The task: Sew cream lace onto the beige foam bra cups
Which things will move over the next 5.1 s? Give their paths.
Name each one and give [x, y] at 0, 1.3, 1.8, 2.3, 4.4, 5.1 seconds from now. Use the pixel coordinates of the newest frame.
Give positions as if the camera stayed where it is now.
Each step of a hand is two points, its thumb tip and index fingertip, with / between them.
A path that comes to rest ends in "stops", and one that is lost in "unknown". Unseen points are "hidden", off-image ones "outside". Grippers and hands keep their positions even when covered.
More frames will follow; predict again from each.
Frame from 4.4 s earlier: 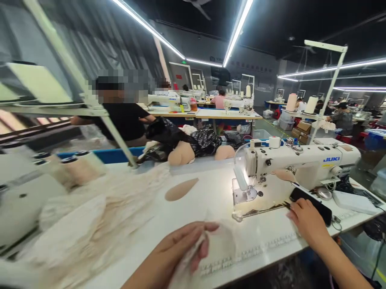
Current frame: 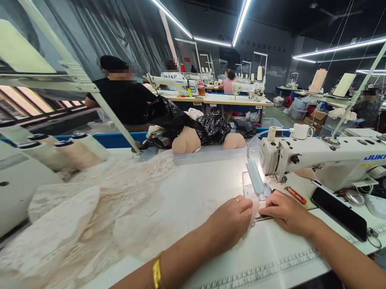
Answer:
cream lace piece: [252, 212] [254, 216] [254, 211] [254, 211] [250, 240] [254, 232]
beige foam bra cup: [253, 211] [258, 209] hidden hidden [251, 242] [257, 236]
left hand: [248, 218]/[244, 228] [256, 209]/[255, 214] [256, 204]/[252, 207] unknown
right hand: [270, 210]/[259, 215] [271, 210]/[262, 215] [270, 207]/[262, 210] [270, 207]/[263, 211] [277, 246]/[281, 221] [277, 241]/[284, 215]

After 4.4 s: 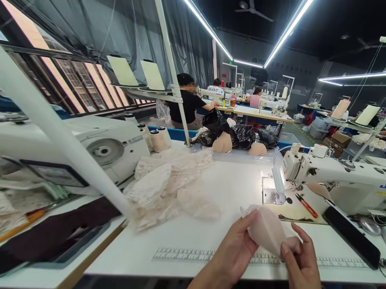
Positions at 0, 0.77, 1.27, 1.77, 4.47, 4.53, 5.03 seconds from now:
cream lace piece: [264, 230] [269, 223] [274, 227] [280, 220] [281, 199] stops
beige foam bra cup: [267, 229] [273, 224] [277, 204] [280, 204] [280, 197] [279, 197] [279, 202]
left hand: [258, 211]/[260, 210] [269, 207]/[271, 209] [265, 232]/[263, 237] [266, 222]/[263, 227] [267, 209]/[266, 210] [268, 211]/[266, 210] [263, 215]/[263, 215]
right hand: [287, 241]/[292, 225] [287, 239]/[294, 222] [281, 211]/[274, 219] [284, 207]/[277, 211] [293, 205]/[284, 201] [293, 206]/[283, 201] [292, 211]/[281, 210]

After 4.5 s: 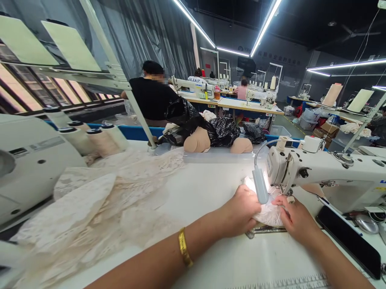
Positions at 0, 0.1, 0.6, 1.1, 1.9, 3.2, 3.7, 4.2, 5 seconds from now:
cream lace piece: [268, 209] [268, 208] [267, 213] [268, 212] [263, 208] [256, 196] [244, 182] stops
beige foam bra cup: [267, 205] [267, 204] [266, 211] [268, 211] [263, 205] [255, 190] [253, 184] stops
cream lace piece: [148, 226] [148, 226] [148, 226] [148, 226] [148, 226] [148, 226] [148, 226] [148, 260] [219, 273]
left hand: [254, 218]/[252, 220] [254, 220]/[253, 220] [249, 226]/[248, 227] [248, 212]/[251, 220] [249, 211]/[250, 218] [255, 216]/[251, 222] [256, 252]/[254, 251] [162, 253]/[166, 259] [217, 232]/[212, 239]
right hand: [284, 209]/[274, 205] [284, 211]/[273, 205] [283, 216]/[270, 216] [282, 213]/[268, 206] [283, 204]/[275, 201] [279, 216]/[267, 216] [287, 209]/[281, 208] [264, 231]/[262, 228] [243, 238]/[246, 246]

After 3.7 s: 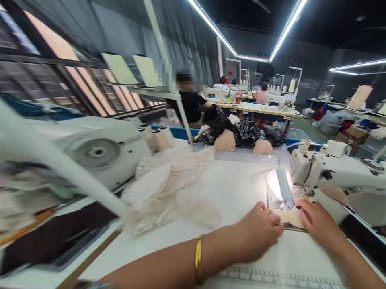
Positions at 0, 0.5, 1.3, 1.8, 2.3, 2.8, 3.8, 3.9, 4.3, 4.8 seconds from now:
cream lace piece: [198, 209] [197, 227] [249, 248] [252, 227] [259, 212] [255, 228] [271, 245] [273, 246] [265, 245] [269, 216]
stack of beige foam bra cups: [262, 148] [262, 148] [262, 148] [262, 148] [265, 144] [244, 175] [240, 176] stops
beige foam bra cup: hidden hidden hidden hidden hidden hidden [253, 232] [256, 234] [266, 219] [274, 214]
left hand: [276, 244]/[274, 243] [204, 226]/[206, 231] [247, 216]/[241, 222] [263, 160]/[261, 154] [274, 148]/[272, 143] [244, 184]/[250, 166] [250, 218]/[249, 220] [251, 220]/[251, 222] [263, 215]/[261, 215] [266, 217]/[267, 224]
right hand: [306, 212]/[300, 209] [284, 225]/[282, 223] [266, 226]/[268, 235] [267, 207]/[270, 219] [262, 214]/[265, 226] [267, 211]/[270, 222] [279, 206]/[274, 210] [273, 216]/[274, 211] [286, 226]/[281, 217] [282, 218]/[279, 225]

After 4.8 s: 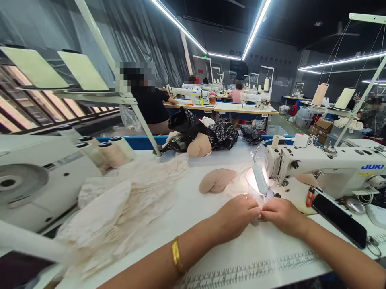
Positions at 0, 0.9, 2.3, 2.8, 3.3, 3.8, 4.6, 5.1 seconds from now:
cream lace piece: [250, 215] [248, 208] [242, 184] [247, 185] [242, 233] [255, 232] [259, 226] [268, 256]
beige foam bra cup: [256, 212] [262, 211] [257, 192] [254, 191] [246, 230] [261, 232] [265, 225] [270, 237]
left hand: [249, 217]/[250, 223] [258, 211]/[255, 219] [261, 194]/[259, 201] [257, 198]/[256, 205] [251, 223]/[250, 212] [248, 213]/[254, 209] [262, 212]/[267, 210] [255, 266]/[255, 275]
right hand: [265, 213]/[263, 221] [276, 214]/[264, 218] [276, 208]/[265, 208] [268, 204]/[265, 200] [257, 243]/[255, 225] [267, 232]/[272, 205] [267, 230]/[277, 203] [269, 217]/[267, 227]

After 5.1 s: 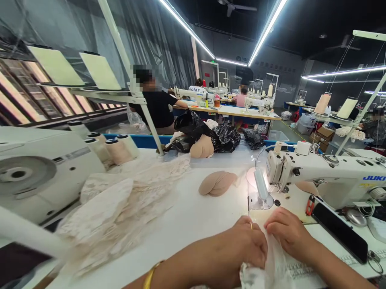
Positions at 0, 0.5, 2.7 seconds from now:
cream lace piece: [265, 265] [265, 246] [265, 220]
beige foam bra cup: [268, 245] [266, 221] [263, 202]
left hand: [252, 274]/[252, 285] [245, 233]/[250, 240] [255, 212]/[257, 215]
right hand: [268, 224]/[266, 235] [274, 212]/[265, 217] [283, 202]/[276, 203]

